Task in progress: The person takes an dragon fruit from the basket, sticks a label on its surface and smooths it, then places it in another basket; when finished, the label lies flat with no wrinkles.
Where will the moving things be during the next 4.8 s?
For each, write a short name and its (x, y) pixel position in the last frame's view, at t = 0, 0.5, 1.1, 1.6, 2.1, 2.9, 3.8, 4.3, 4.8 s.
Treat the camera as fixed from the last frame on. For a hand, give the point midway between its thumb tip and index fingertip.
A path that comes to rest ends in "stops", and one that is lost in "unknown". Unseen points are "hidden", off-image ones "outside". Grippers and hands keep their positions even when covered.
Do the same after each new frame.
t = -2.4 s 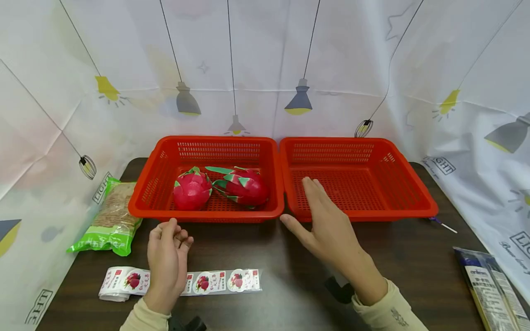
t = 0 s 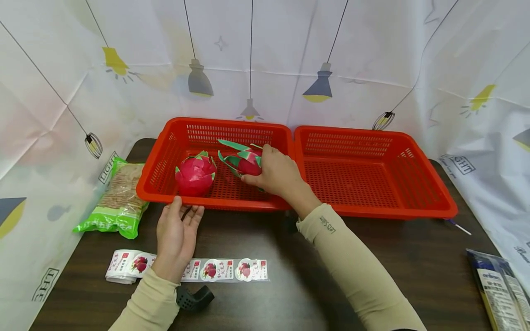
dark red dragon fruit: (255, 165) (298, 172) (333, 290) (322, 282) (315, 279) (315, 272) stops
roll strip of fruit labels: (188, 269) (188, 269) (188, 269) (188, 269) (188, 269) (188, 269) (177, 268) (195, 269) (203, 272)
white dragon fruit sticker: (251, 269) (251, 269) (251, 269) (251, 269) (251, 269) (251, 269) (248, 271) (267, 272) (268, 275)
left hand: (192, 194) (193, 194) (192, 194) (191, 194) (191, 193) (221, 216) (236, 270) (249, 269) (254, 273)
right hand: (263, 167) (308, 162) (350, 266) (336, 257) (327, 252) (336, 244) (343, 223) (289, 249) (275, 260)

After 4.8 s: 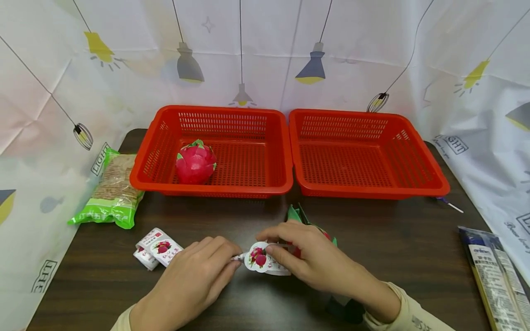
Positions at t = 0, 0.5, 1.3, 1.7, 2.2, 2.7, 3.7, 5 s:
dark red dragon fruit: (310, 245) (310, 245) (310, 245) (310, 245) (310, 245) (310, 245) (323, 252) (329, 247)
roll strip of fruit labels: (200, 258) (211, 258) (203, 274) (166, 264) (173, 262) stops
white dragon fruit sticker: (266, 259) (262, 270) (262, 266) (303, 251) (314, 251) (314, 263) (314, 256) (311, 255)
white dragon fruit sticker: hidden (230, 264) (209, 276) (206, 272) (203, 266) (201, 261) stops
left hand: (251, 258) (252, 250) (236, 258) (215, 250) (250, 235) (316, 250) (316, 235) (322, 242)
right hand: (272, 244) (266, 259) (278, 258) (318, 241) (333, 240) (333, 256) (323, 259) (446, 196)

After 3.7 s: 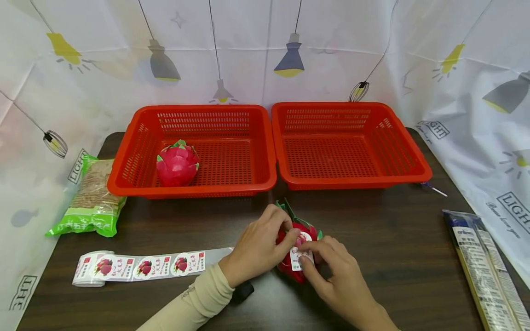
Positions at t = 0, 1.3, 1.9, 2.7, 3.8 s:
dark red dragon fruit: (298, 248) (305, 243) (308, 259) (370, 163) (393, 151)
white dragon fruit sticker: (301, 251) (298, 250) (293, 260) (341, 164) (381, 147)
left hand: (302, 230) (308, 236) (309, 250) (357, 164) (385, 150)
right hand: (309, 253) (428, 183) unknown

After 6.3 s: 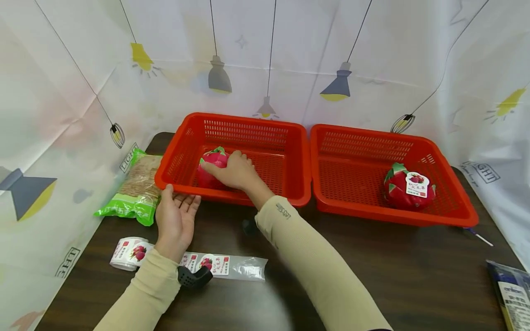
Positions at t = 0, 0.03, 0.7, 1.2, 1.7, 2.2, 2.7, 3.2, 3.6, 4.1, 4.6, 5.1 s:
bright pink dragon fruit: (214, 168) (215, 168) (208, 165) (218, 153) (314, 223) (338, 281) (322, 262) (321, 258) stops
roll strip of fruit labels: (190, 262) (190, 262) (190, 262) (190, 262) (190, 262) (190, 262) (190, 262) (190, 262) (190, 262) (190, 262) (195, 263) (209, 279)
white dragon fruit sticker: (213, 264) (213, 264) (213, 264) (213, 264) (213, 264) (213, 264) (213, 264) (213, 264) (213, 264) (214, 263) (219, 263) (233, 283)
left hand: (187, 183) (187, 183) (188, 182) (188, 182) (188, 182) (189, 182) (189, 183) (189, 193) (206, 249) (208, 263) (214, 265) (230, 279)
right hand: (230, 162) (230, 162) (215, 166) (231, 153) (321, 221) (348, 273) (332, 252) (331, 247) (334, 245) (331, 255) (278, 304) (243, 273)

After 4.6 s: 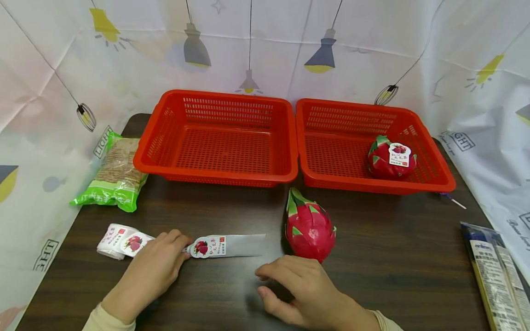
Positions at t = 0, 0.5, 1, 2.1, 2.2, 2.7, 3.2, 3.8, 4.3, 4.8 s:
roll strip of fruit labels: (184, 246) (198, 261) (195, 261) (186, 261) (183, 259) (177, 252) (197, 252) stops
white dragon fruit sticker: (209, 246) (223, 263) (221, 272) (210, 282) (213, 284) (233, 284) (286, 278) (320, 259) (316, 227) (317, 225)
left hand: (203, 247) (220, 259) (217, 256) (205, 250) (201, 248) (191, 241) (268, 249) (320, 245) (319, 215) (319, 213)
right hand: (268, 278) (232, 253) (229, 263) (228, 272) (230, 274) (247, 281) (304, 273) (339, 255) (329, 231) (330, 227)

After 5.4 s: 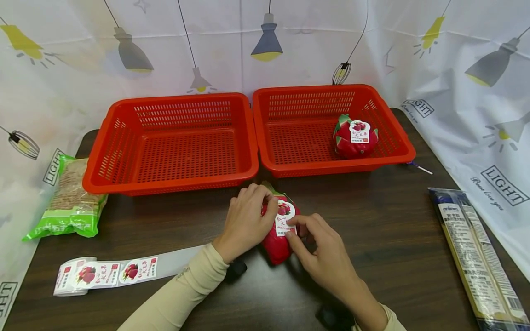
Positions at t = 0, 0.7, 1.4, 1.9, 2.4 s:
bright pink dragon fruit: (279, 229) (278, 222) (278, 221) (283, 238) (316, 136)
white dragon fruit sticker: (285, 219) (281, 219) (278, 219) (283, 235) (317, 125)
left hand: (283, 201) (286, 217) (288, 218) (294, 229) (324, 140)
right hand: (296, 228) (301, 227) (422, 160) unknown

